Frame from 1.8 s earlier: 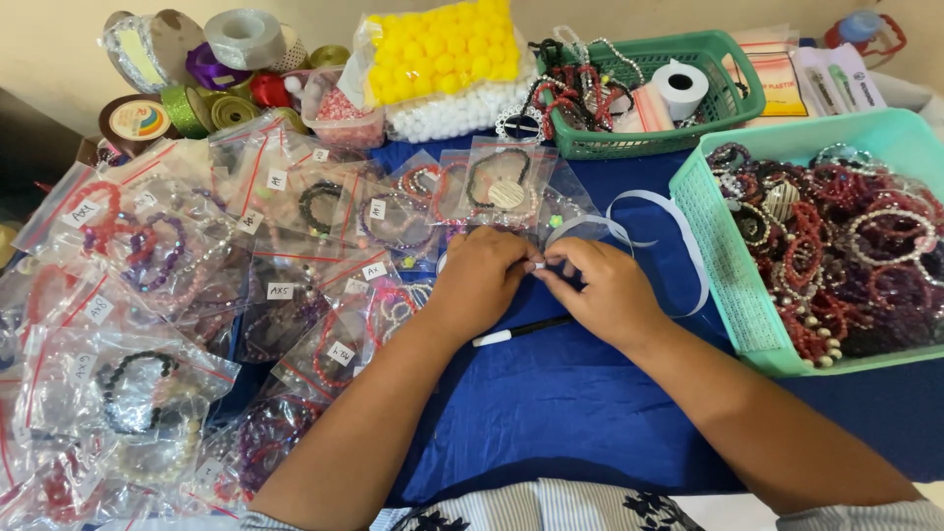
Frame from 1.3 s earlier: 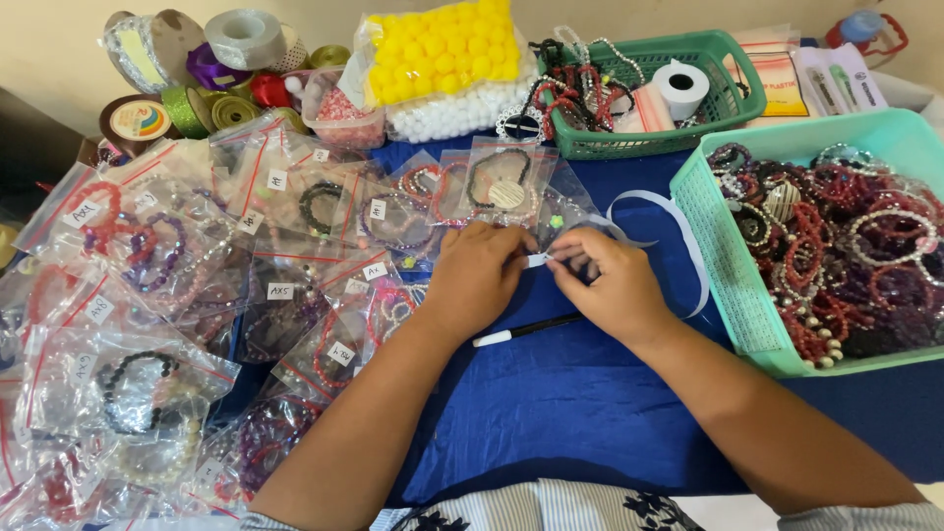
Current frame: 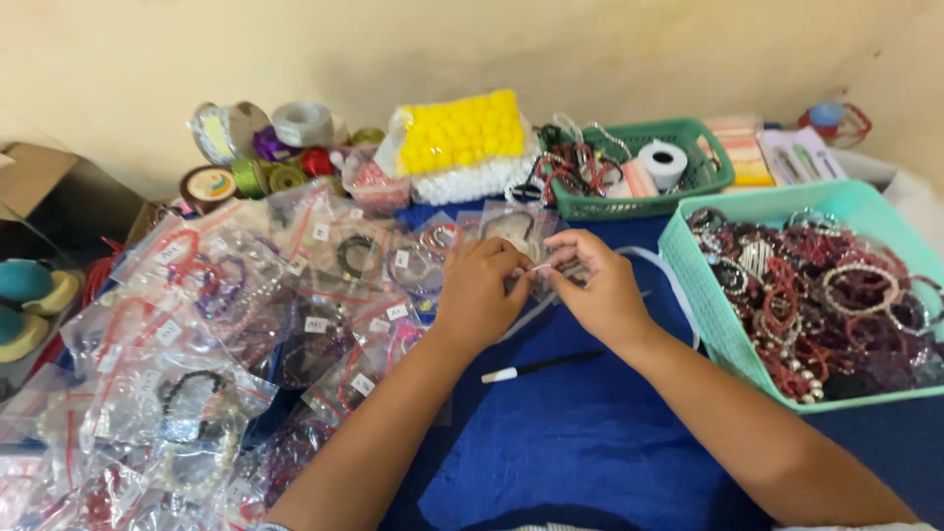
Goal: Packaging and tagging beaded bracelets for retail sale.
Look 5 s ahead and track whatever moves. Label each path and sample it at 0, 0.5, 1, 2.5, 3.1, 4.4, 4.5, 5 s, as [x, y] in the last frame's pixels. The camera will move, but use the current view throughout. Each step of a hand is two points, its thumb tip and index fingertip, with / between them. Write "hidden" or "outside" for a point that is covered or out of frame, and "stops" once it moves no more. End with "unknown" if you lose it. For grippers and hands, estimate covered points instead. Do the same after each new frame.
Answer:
clear bag with black bracelet and striped pendant: [509, 229] [512, 234] [511, 235] [524, 288] [530, 284] [532, 271] [530, 262] [477, 236]
white label tape roll with trailing strip: [534, 311] [505, 331] stops
small white handwritten sticker: [538, 268] [521, 210] [517, 208] [527, 271] [535, 273] [535, 264] [531, 257] [474, 221]
left hand: [528, 277]/[526, 272] [513, 236]/[485, 213] [510, 224]/[476, 178] [525, 276]/[529, 267] [527, 274]/[530, 261] [528, 273]/[529, 254] [524, 269]/[525, 257] [474, 249]/[437, 222]
right hand: [545, 273]/[548, 245] [527, 224]/[533, 200] [525, 223]/[529, 197] [533, 278]/[534, 258] [544, 270]/[574, 219] [542, 278]/[553, 243] [546, 279]/[554, 243] [509, 248]/[513, 228]

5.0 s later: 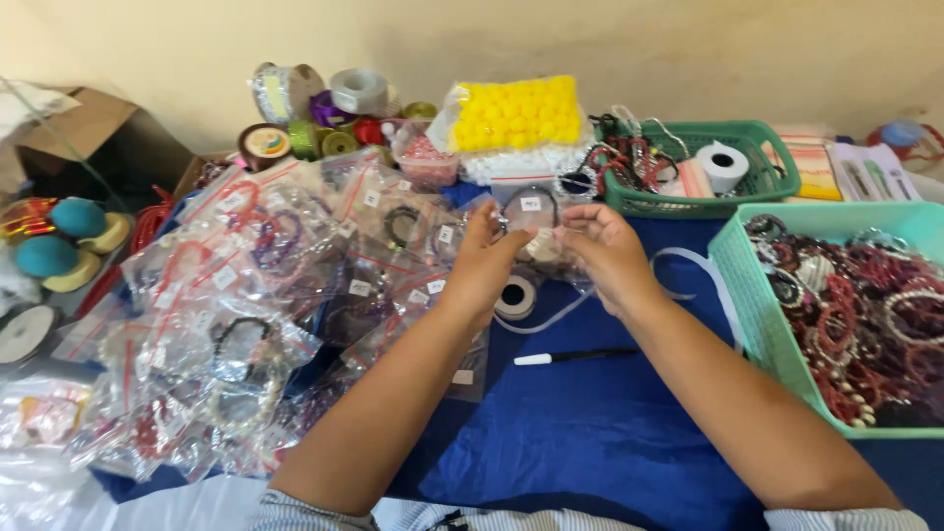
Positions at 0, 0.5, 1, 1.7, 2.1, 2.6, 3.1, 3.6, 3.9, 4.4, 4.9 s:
clear bag with black bracelet and striped pendant: [531, 218] [368, 181] [243, 204] [260, 225] stops
white label tape roll with trailing strip: [558, 316] [558, 316] [558, 316] [558, 316] [569, 299] [578, 305] [589, 304] stops
small white handwritten sticker: [529, 204] [400, 205] [238, 207] stops
black pen with white cap: [575, 355] [575, 355] [575, 355] [575, 355] [575, 355] [575, 355] [575, 355] [575, 355] [575, 355] [577, 365] [667, 290]
left hand: [528, 231]/[490, 201] [372, 193]/[328, 162] [258, 199]/[175, 176] [522, 232]/[464, 178] [565, 288]/[557, 245] [575, 321]/[579, 289] [569, 311]/[574, 305] [566, 307]/[571, 304] stops
right hand: [562, 234]/[568, 215] [410, 187]/[408, 156] [302, 182]/[296, 151] [503, 230]/[486, 213] [583, 298]/[572, 280] [595, 312]/[594, 306] [590, 317]/[590, 303] [602, 305]/[587, 297] [595, 312]/[590, 296] [613, 353]/[608, 341] [615, 288]/[616, 273]

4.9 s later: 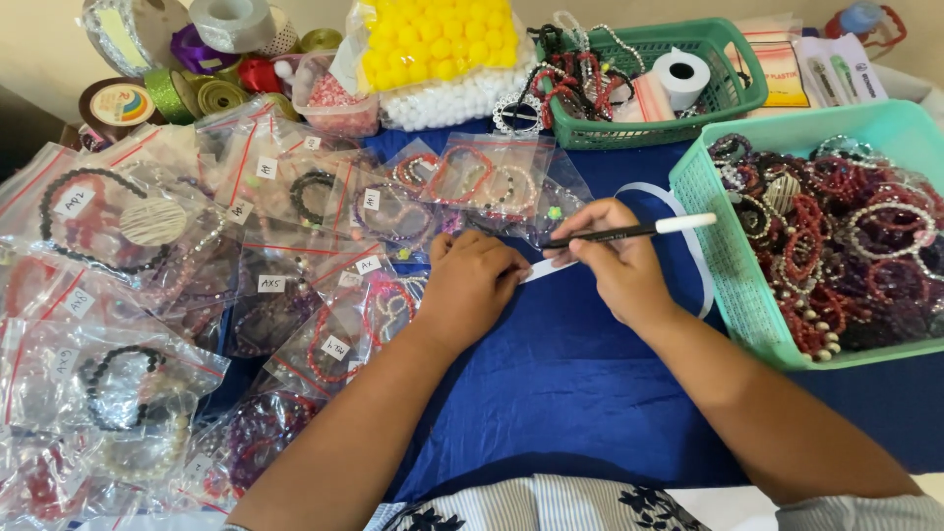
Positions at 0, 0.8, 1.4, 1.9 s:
black pen with white cap: [628, 232] [604, 241] stops
right hand: [572, 243]/[573, 227] [555, 265]/[557, 258] stops

